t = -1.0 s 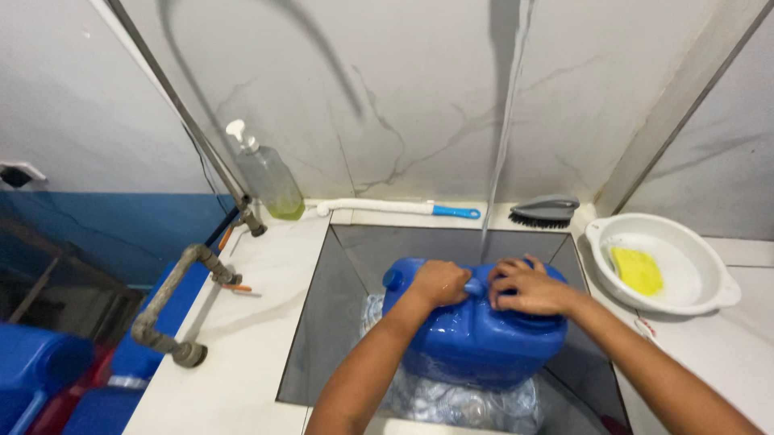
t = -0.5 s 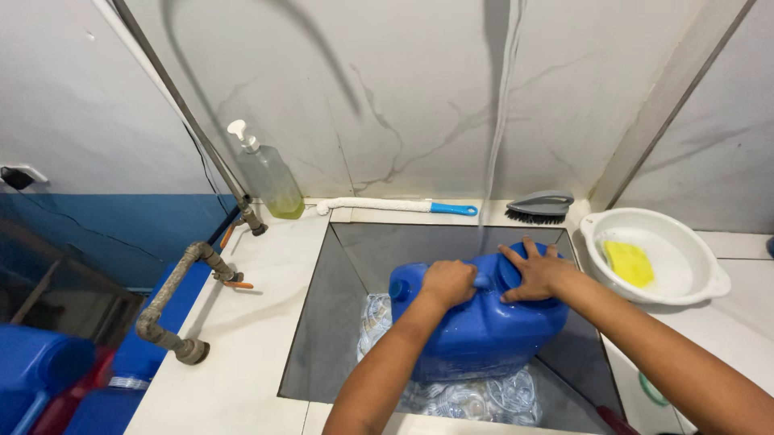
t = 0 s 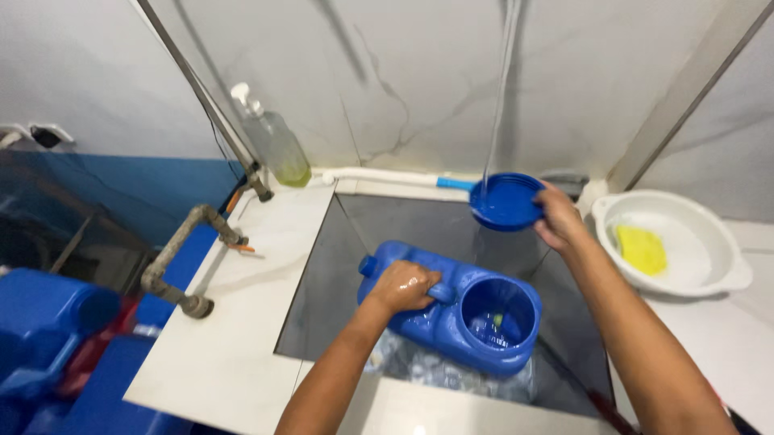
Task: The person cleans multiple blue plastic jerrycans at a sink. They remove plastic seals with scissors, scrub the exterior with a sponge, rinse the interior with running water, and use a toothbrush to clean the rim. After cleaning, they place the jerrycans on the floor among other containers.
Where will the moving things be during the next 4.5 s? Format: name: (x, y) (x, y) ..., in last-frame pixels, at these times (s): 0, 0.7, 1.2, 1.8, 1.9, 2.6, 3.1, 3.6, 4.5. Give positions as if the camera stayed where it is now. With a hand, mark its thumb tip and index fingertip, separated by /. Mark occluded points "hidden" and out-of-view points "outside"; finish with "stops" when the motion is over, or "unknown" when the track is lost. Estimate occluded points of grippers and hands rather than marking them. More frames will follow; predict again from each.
blue plastic jerrycan: (447, 309) (430, 312) (457, 293) (465, 293) (464, 295) (491, 308) (504, 323) (489, 305) (438, 288)
round blue jerrycan lid: (507, 202) (436, 201) (533, 222) (686, 377) stops
left hand: (431, 296)/(427, 285) (383, 289)/(403, 268) (437, 267)/(425, 258) (466, 267)/(456, 269) (474, 271)/(466, 271) (490, 313)/(486, 299) (482, 381)/(476, 385) (465, 361)/(462, 362) (436, 260)/(419, 257)
right hand: (526, 191)/(513, 171) (446, 203)/(449, 195) (564, 240)/(576, 222) (538, 234)/(547, 242) (477, 224)/(491, 225) (533, 255)/(528, 262) (510, 318)/(505, 326) (504, 338)/(509, 346) (490, 186)/(480, 196)

